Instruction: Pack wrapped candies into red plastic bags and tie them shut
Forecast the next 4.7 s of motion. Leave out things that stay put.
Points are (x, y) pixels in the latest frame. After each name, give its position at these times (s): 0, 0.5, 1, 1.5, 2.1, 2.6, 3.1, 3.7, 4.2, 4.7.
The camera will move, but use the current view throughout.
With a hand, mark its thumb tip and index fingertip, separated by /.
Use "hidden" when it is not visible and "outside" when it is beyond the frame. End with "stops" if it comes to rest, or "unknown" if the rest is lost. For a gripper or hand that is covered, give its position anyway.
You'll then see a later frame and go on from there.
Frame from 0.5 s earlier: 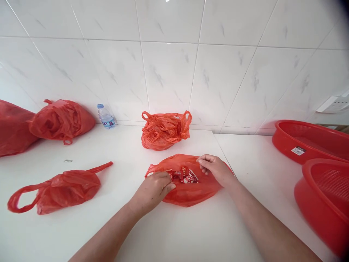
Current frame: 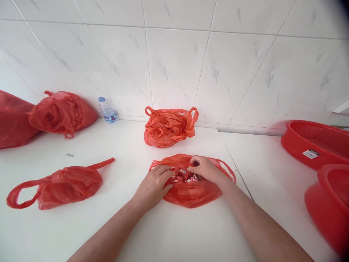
red and white candy packet: (194, 178) (194, 178) (194, 178) (194, 181) (192, 173) (192, 173) (192, 173) (191, 175) (196, 181) (205, 178)
cream patterned candy packet: (198, 193) (198, 193) (198, 193) (198, 193) (199, 190) (195, 192) (194, 188) (187, 189) (188, 189) (187, 187)
left hand: (170, 183)/(178, 176) (169, 185)/(175, 168) (179, 195)/(185, 184) (181, 200)/(184, 208) (177, 199)/(180, 210) (177, 198)/(180, 210) (189, 205)/(187, 183) (177, 191)/(184, 188) (168, 191)/(179, 193) (171, 189)/(180, 187)
right hand: (189, 168)/(193, 168) (194, 163)/(194, 164) (191, 165)/(190, 156) (202, 188)/(204, 185) (200, 195)/(204, 196) (196, 191)/(198, 192) (199, 189)/(200, 191) (200, 183)/(193, 173) (200, 185)/(195, 177) (204, 181)/(207, 180)

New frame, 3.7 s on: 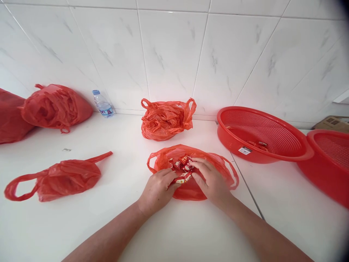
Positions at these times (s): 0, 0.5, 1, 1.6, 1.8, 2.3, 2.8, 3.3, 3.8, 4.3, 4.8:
red and white candy packet: (188, 166) (193, 172) (202, 169) (196, 177) (194, 182) stops
orange-red wrapped candy: (185, 159) (185, 159) (185, 159) (185, 159) hidden hidden hidden hidden hidden (194, 166) (188, 165)
dark red wrapped candy: (178, 164) (178, 164) (178, 164) (178, 164) (178, 164) (178, 164) (179, 168) (180, 171) (189, 161) (177, 159) (177, 159)
small red wrapped candy: (171, 163) (171, 163) (171, 163) (171, 163) (171, 163) (171, 163) (168, 163) (166, 167) (168, 166) (174, 173) (174, 174)
left hand: (174, 181)/(181, 179) (165, 182)/(176, 184) (168, 180)/(177, 178) (168, 179)/(182, 177) (170, 178)/(181, 176) (164, 171)/(170, 168) (165, 170)/(171, 166) (164, 165)/(166, 168) (165, 165)/(168, 167) (171, 173)/(172, 170) (170, 171)/(173, 168)
right hand: (196, 173)/(189, 164) (197, 175)/(192, 169) (200, 171)/(204, 170) (200, 165)/(197, 161) (191, 164)/(183, 160) (196, 164)/(188, 160) (188, 171)/(174, 164) (186, 172)/(178, 174) (191, 161)/(191, 169) (193, 169)/(194, 165) (190, 166)/(185, 165)

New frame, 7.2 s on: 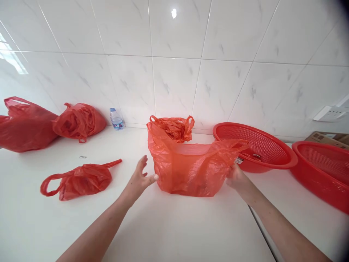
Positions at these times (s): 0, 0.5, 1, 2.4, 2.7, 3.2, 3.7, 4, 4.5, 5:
red plastic bag: (191, 170) (189, 169) (185, 172) (186, 185) (190, 184) (186, 186) (185, 186) (186, 186) (187, 185) (185, 174)
left hand: (158, 173)/(149, 156) (170, 158)/(171, 158) (157, 157)/(167, 157) (179, 175)/(181, 166) (187, 184)/(186, 169) (169, 169)/(171, 177) (171, 171)/(176, 161) (173, 176)/(181, 172) (171, 177)/(175, 175) (155, 163)/(156, 164)
right hand: (223, 179)/(218, 156) (213, 148)/(206, 147) (208, 153)/(202, 156) (188, 163)/(192, 170) (189, 162)/(191, 167) (193, 163)/(186, 172) (188, 175)/(189, 169) (193, 171)/(188, 164) (192, 168)/(187, 160) (209, 161)/(207, 156)

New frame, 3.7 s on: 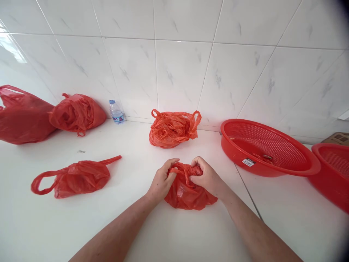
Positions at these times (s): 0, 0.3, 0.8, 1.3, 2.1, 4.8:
red plastic bag: (189, 189) (189, 189) (190, 188) (189, 175) (191, 184) hidden
left hand: (173, 172)/(179, 161) (175, 178)/(184, 174) (174, 178)/(178, 176) (156, 161)/(157, 163) (189, 197)/(186, 163) (65, 163)/(64, 150)
right hand: (192, 177)/(194, 170) (198, 172)/(193, 164) (198, 170)/(192, 160) (216, 161)/(214, 156) (193, 176)/(188, 173) (191, 175)/(186, 173)

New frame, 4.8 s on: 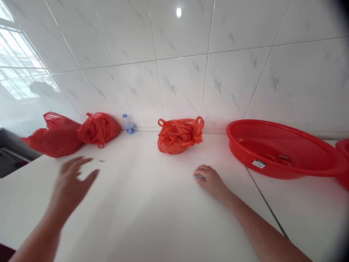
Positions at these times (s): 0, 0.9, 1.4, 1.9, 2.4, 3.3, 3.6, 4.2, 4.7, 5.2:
empty red plastic bag: hidden (196, 145) (198, 149) (191, 165) (197, 161) (187, 172) (192, 176) (195, 170) (198, 165) (201, 185)
left hand: (92, 170)/(91, 160) (188, 157)/(189, 143) (184, 157)/(187, 140) (178, 146)/(183, 133) (185, 173)/(187, 174) (176, 168)/(182, 167) (187, 174)/(187, 172) (185, 172)/(183, 173) (177, 161)/(176, 167) (191, 186)/(183, 187)
right hand: (199, 179)/(194, 177) (196, 166)/(193, 152) (199, 161)/(199, 162) (194, 188)/(199, 188) (210, 166)/(211, 160) (189, 200)/(178, 193) (190, 199)/(183, 194) (208, 172)/(208, 174) (207, 171)/(207, 169) (216, 164)/(212, 154)

